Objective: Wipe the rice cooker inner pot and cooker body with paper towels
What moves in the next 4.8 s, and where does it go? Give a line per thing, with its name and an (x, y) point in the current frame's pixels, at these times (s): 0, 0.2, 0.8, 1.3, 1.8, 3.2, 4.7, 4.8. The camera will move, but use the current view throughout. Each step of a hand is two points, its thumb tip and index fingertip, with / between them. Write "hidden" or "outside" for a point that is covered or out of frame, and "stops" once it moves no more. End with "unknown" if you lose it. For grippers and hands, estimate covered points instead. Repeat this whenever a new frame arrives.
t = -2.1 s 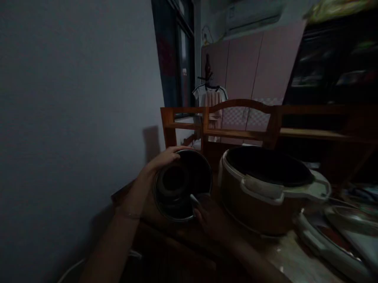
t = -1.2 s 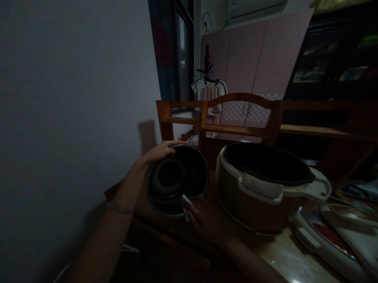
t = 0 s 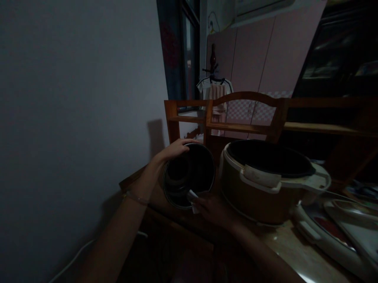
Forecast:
white paper towel: (193, 199) (192, 198) (181, 203) (173, 200) (184, 203) (196, 196) (172, 195) (171, 194)
right hand: (196, 205)/(190, 202) (195, 204)/(189, 203) (183, 210)/(180, 203) (173, 211)/(168, 198) (186, 213)/(178, 201) (198, 204)/(196, 200) (174, 201)/(169, 200) (173, 201)/(168, 200)

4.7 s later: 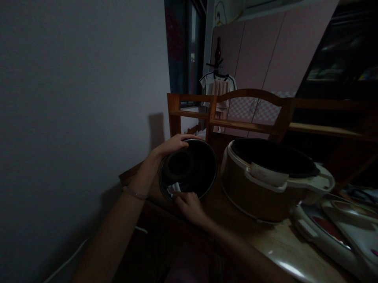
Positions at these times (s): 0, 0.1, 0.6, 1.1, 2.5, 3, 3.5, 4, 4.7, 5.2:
gold inner pot with black interior: (188, 170) (188, 170) (186, 169) (183, 169) (183, 177) (183, 175) (186, 173) (187, 171) (174, 172) (184, 170)
white paper towel: (174, 189) (173, 189) (171, 189) (175, 191) (181, 198) (172, 196) (171, 193) (173, 191) (170, 198) (187, 195)
left hand: (186, 148)/(201, 139) (186, 148)/(200, 140) (184, 147)/(197, 138) (177, 147)/(191, 137) (186, 157)/(203, 143) (191, 149)/(207, 143) (184, 138)/(185, 126) (168, 168)/(161, 153) (155, 159)/(159, 144) (173, 149)/(184, 139)
right hand: (176, 196)/(170, 194) (175, 195)/(169, 195) (168, 201)/(167, 191) (179, 204)/(172, 193) (186, 208)/(180, 204) (165, 217)/(169, 197) (164, 209)/(167, 194) (166, 206)/(169, 196) (173, 210)/(168, 203) (192, 203)/(186, 199)

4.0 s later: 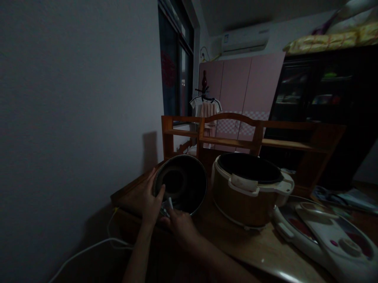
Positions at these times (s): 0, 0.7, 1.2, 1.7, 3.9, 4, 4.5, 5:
gold inner pot with black interior: (180, 186) (169, 187) (177, 184) (181, 182) hidden hidden (88, 191) (105, 167)
white paper towel: (168, 206) (165, 212) (181, 208) (187, 198) hidden hidden hidden (127, 185)
left hand: (163, 184)/(157, 170) (151, 176)/(155, 162) (168, 166)/(177, 156) (179, 162)/(180, 155) unknown
right hand: (161, 222)/(164, 211) (168, 224)/(163, 218) (185, 215)/(180, 212) (188, 204)/(187, 203) unknown

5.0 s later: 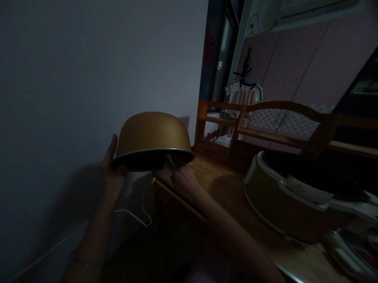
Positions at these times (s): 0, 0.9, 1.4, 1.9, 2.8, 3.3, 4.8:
gold inner pot with black interior: (154, 142) (210, 165) (216, 166) (217, 167) (218, 169) (210, 172) (212, 173)
white paper towel: (169, 162) (211, 193) (219, 194) (221, 192) (224, 193) (232, 185) (215, 194)
right hand: (171, 174)/(168, 160) (215, 200)/(208, 190) (223, 199)/(215, 189) (224, 197)/(217, 186) (222, 207)/(221, 187) (234, 198)/(231, 182) (213, 207)/(211, 192)

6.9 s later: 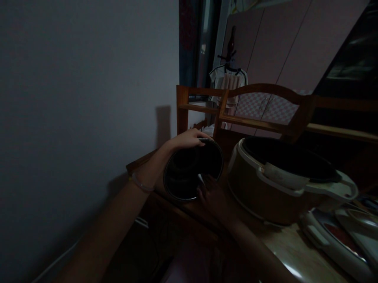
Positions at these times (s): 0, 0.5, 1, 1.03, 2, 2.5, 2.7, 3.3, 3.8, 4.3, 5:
white paper towel: (200, 182) (201, 180) (201, 181) (200, 181) (189, 189) (180, 192) (191, 191) (197, 186) (193, 188) (196, 187) (205, 169)
left hand: (204, 146)/(214, 142) (202, 147)/(214, 143) (203, 148)/(214, 143) (202, 148)/(213, 143) (202, 148)/(215, 144) (198, 147)/(211, 141) (197, 147)/(209, 141) (196, 147)/(209, 141) (201, 148)/(214, 144) (197, 144)/(207, 138) (198, 144)/(208, 138)
right hand: (199, 189)/(198, 179) (199, 188)/(199, 179) (197, 191)/(197, 181) (197, 190)/(198, 180) (188, 197)/(184, 194) (180, 198)/(176, 190) (189, 197)/(187, 194) (195, 193)/(194, 187) (188, 197)/(187, 190) (197, 194)/(191, 185) (212, 177)/(205, 163)

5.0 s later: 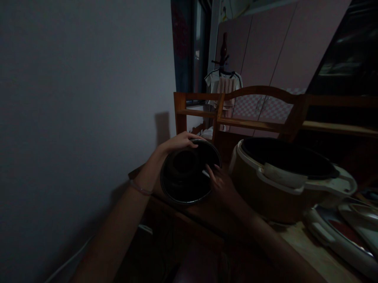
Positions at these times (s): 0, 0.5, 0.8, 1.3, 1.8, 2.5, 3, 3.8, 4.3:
white paper towel: (207, 173) (195, 189) (181, 192) (184, 192) (199, 188) (212, 172) (207, 182) (212, 166) (210, 169)
right hand: (214, 180)/(206, 166) (201, 194)/(198, 192) (187, 199)/(181, 192) (188, 202)/(181, 189) (197, 200)/(195, 185) (215, 178)/(206, 167) (210, 189)/(200, 182) (215, 176)/(208, 164) (213, 180)/(208, 171)

